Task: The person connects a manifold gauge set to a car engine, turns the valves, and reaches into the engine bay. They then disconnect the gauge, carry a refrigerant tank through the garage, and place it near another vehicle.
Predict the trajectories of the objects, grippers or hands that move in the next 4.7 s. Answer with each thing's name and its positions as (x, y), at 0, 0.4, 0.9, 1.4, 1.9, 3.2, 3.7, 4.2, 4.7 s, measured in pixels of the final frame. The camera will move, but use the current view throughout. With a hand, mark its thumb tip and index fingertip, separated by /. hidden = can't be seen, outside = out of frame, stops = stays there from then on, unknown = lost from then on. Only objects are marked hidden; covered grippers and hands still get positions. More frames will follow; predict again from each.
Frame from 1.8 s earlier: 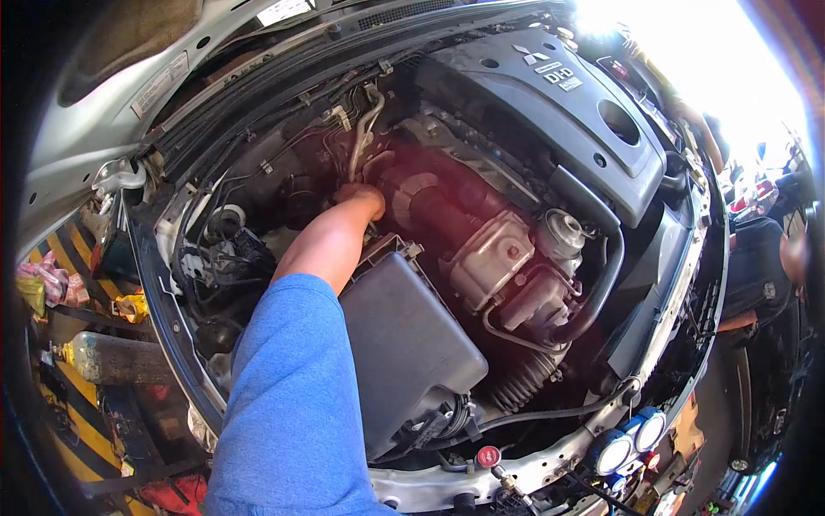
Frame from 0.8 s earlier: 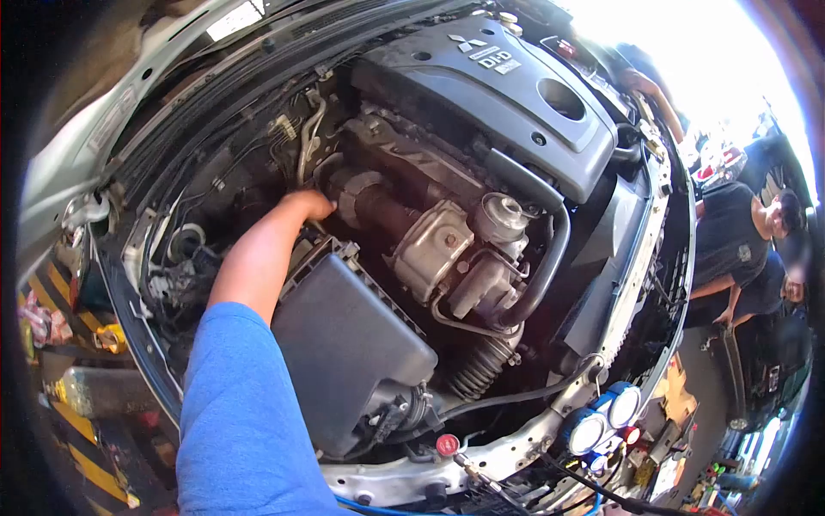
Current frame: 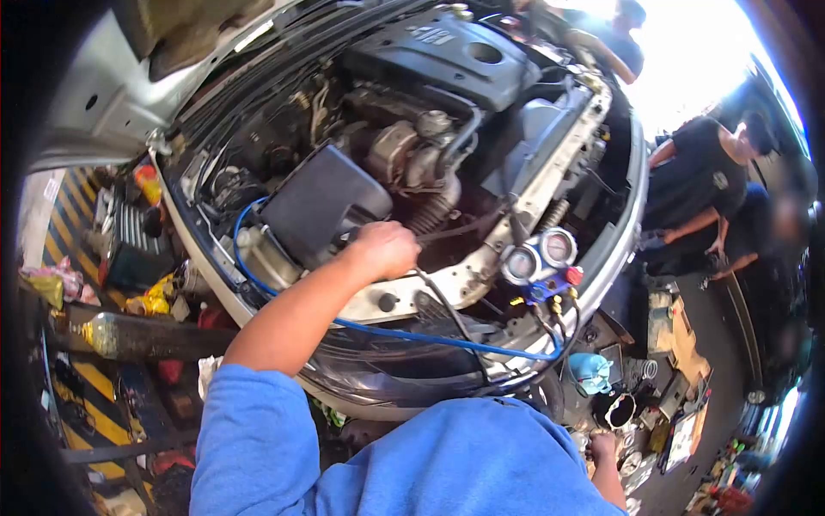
manifold gauge set: (544, 268) (544, 268) (544, 268) (544, 268) (544, 268) (544, 266) (528, 266) (520, 270) (569, 265)
black hose with red coupler: (412, 267) (397, 259) (395, 266) (384, 272) (395, 269) (407, 260) (414, 247) (414, 247) hidden
left hand: (417, 257)/(398, 257) (411, 242)/(381, 242) (413, 242)/(382, 243) (395, 253)/(378, 247) (412, 245)/(379, 243) (414, 238)/(389, 246) (546, 304)/(541, 278) (548, 300)/(536, 281) (597, 292)/(603, 264)
right hand: (591, 435)/(588, 438) (591, 424)/(590, 426) (615, 363)/(616, 366) (647, 247)/(645, 244) (621, 277)/(620, 270) (572, 276)/(576, 259) (571, 274)/(570, 271) (624, 287)/(626, 277) (659, 391)/(659, 393)

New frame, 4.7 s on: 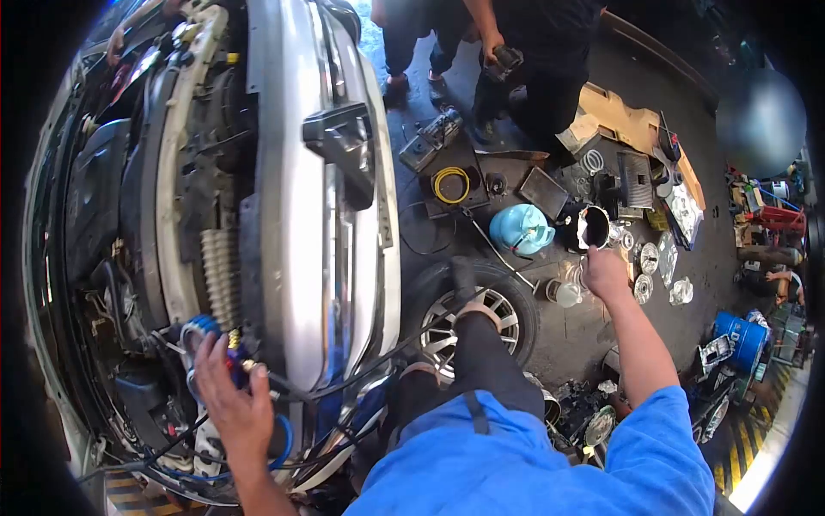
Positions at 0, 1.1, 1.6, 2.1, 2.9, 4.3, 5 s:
manifold gauge set: (219, 355) hidden hidden hidden hidden hidden (211, 378)
left hand: (253, 372)/(222, 341) (264, 259)/(216, 265) (259, 253)/(221, 266) (220, 284)/(190, 288) (259, 260)/(219, 264) (230, 269)/(201, 280) (308, 258)/(243, 259)
right hand: (588, 262)/(592, 261) (533, 234)/(534, 227) (533, 229)/(538, 228) (530, 224)/(535, 221) (533, 234)/(538, 235) (530, 226)/(535, 231) (443, 155)/(446, 152)

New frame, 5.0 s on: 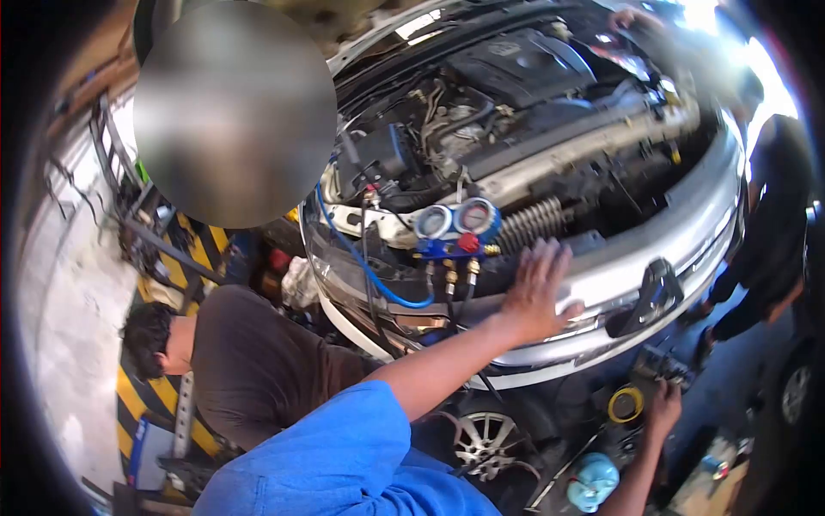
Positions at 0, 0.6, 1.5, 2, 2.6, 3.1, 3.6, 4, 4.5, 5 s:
manifold gauge set: (456, 232) (438, 229) (444, 228) (444, 227) (449, 231) (451, 230) (451, 230) (453, 230) (455, 231) (460, 234)
black hose with red coupler: (371, 197) (371, 197) (371, 197) (371, 197) (376, 195) (387, 205) (388, 200) (364, 173) (334, 211) (366, 231)
left hand: (576, 302)/(564, 247) (399, 261)/(402, 230) (419, 249)/(429, 236) (419, 251)/(430, 236) (378, 184)/(377, 183) (386, 206)/(381, 205) (382, 199)/(383, 197) (372, 160)/(368, 163) (345, 213)/(349, 213) (367, 242)/(367, 230)
right hand: (665, 382)/(667, 384) (456, 236)/(479, 224) (447, 240)/(462, 229) (444, 235)/(443, 218) (454, 237)/(458, 222) (458, 238)/(460, 224) (458, 241)/(463, 225) (451, 234)/(468, 221) (452, 236)/(460, 223) (360, 327)/(380, 315)

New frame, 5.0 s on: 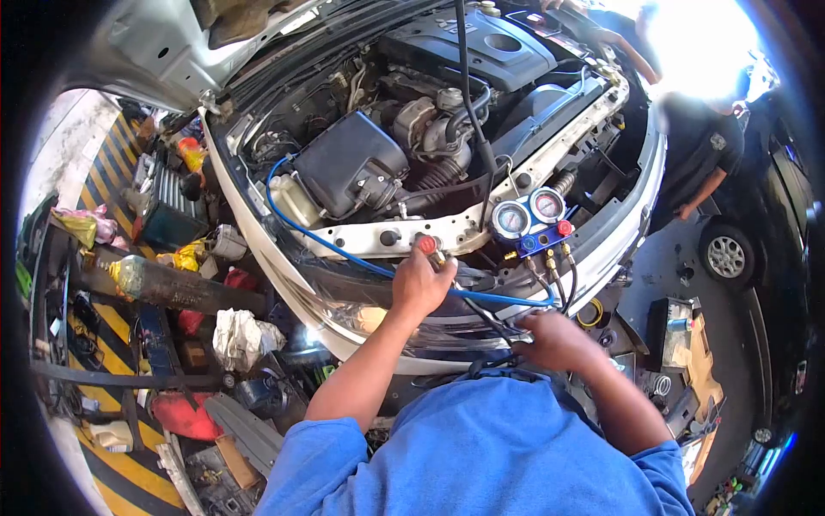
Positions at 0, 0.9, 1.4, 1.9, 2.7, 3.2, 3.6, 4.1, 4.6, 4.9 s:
black hose with red coupler: (431, 249) (708, 265) (725, 308) (695, 301) (647, 291) (641, 297) (640, 297) (638, 295) (629, 296) hidden
blue hose with coupler: (355, 261) (355, 261) (355, 261) (338, 254) (350, 315) (341, 316) (341, 317) (339, 317) (330, 262) (293, 193)
left hand: (450, 261)/(427, 247) (479, 219)/(459, 191) (322, 143)/(311, 132) (323, 115)/(319, 114) (363, 138)/(362, 140) (370, 141)/(373, 142) (379, 146)/(376, 150) (375, 147)/(375, 150) (353, 104)/(369, 91) (298, 61)/(300, 54)
right hand: (518, 348)/(519, 326) (698, 339)/(697, 322) (735, 305)/(724, 299) (653, 235)/(642, 238) (652, 287)/(642, 288) (648, 297)/(638, 300) (645, 298)/(636, 301) (642, 300)/(634, 302) (642, 293)/(634, 297) (647, 284)/(645, 291)

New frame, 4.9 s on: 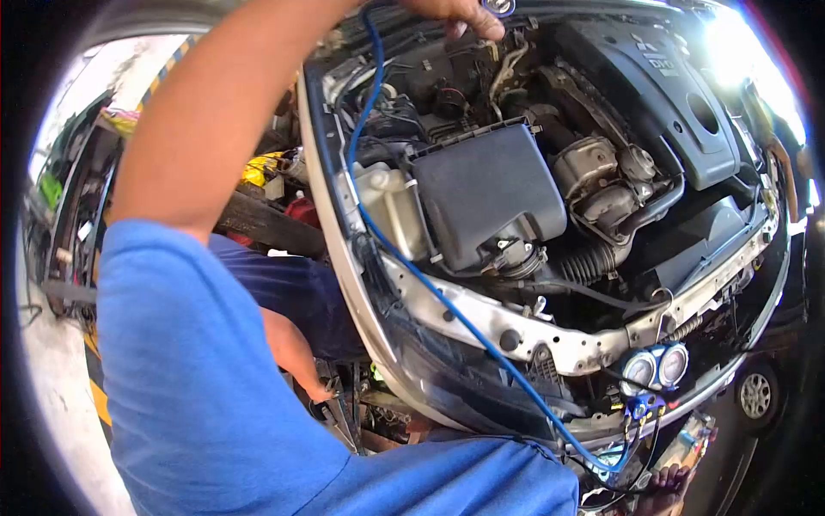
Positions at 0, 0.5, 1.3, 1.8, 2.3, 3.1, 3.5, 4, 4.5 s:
manifold gauge set: (652, 382) (652, 382) (652, 382) (648, 380) (678, 416) (725, 439) (735, 493) (741, 446) (741, 430)
black hose with red coupler: hidden hidden (722, 432) (687, 396) (719, 429) (740, 456) hidden (746, 458) (741, 440)
blue hose with coupler: (419, 277) outside (579, 490) (575, 477) (573, 504) outside outside (661, 507) (680, 463)
right hand: (688, 467)/(682, 472) outside/(712, 507) (686, 443)/(687, 433) (660, 413)/(655, 410) (686, 448)/(678, 445) (723, 471)/(720, 464) unknown

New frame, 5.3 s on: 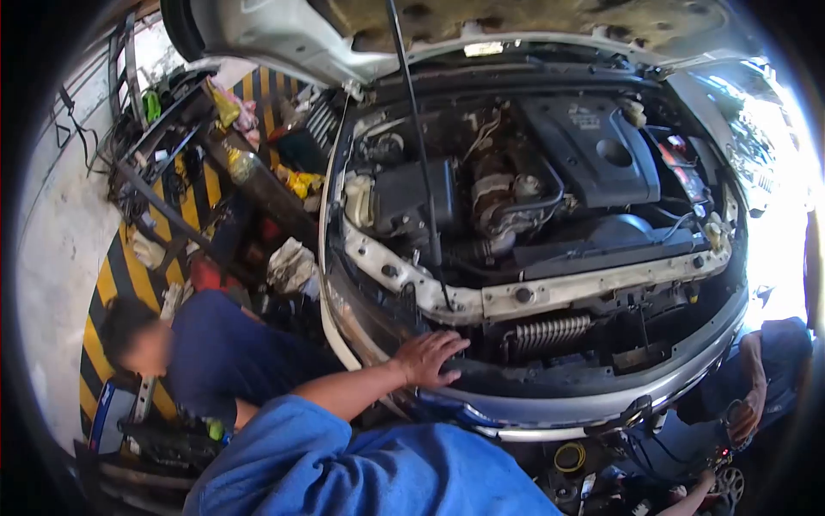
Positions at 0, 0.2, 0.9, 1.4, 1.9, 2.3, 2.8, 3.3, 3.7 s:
left hand: (456, 376)/(466, 344) (455, 375)/(467, 341) (454, 374)/(467, 341) (455, 374)/(466, 341) (429, 352)/(437, 317) (347, 194)/(347, 173) (388, 146)/(388, 128) (400, 303)/(416, 283) (440, 416)/(467, 407)
right hand: (695, 471)/(690, 473) (695, 469)/(691, 471) (708, 451)/(706, 453) (717, 435)/(723, 434) (523, 382)/(529, 367) (490, 335)/(507, 333) (500, 356)/(514, 351) (475, 367)/(487, 353) outside

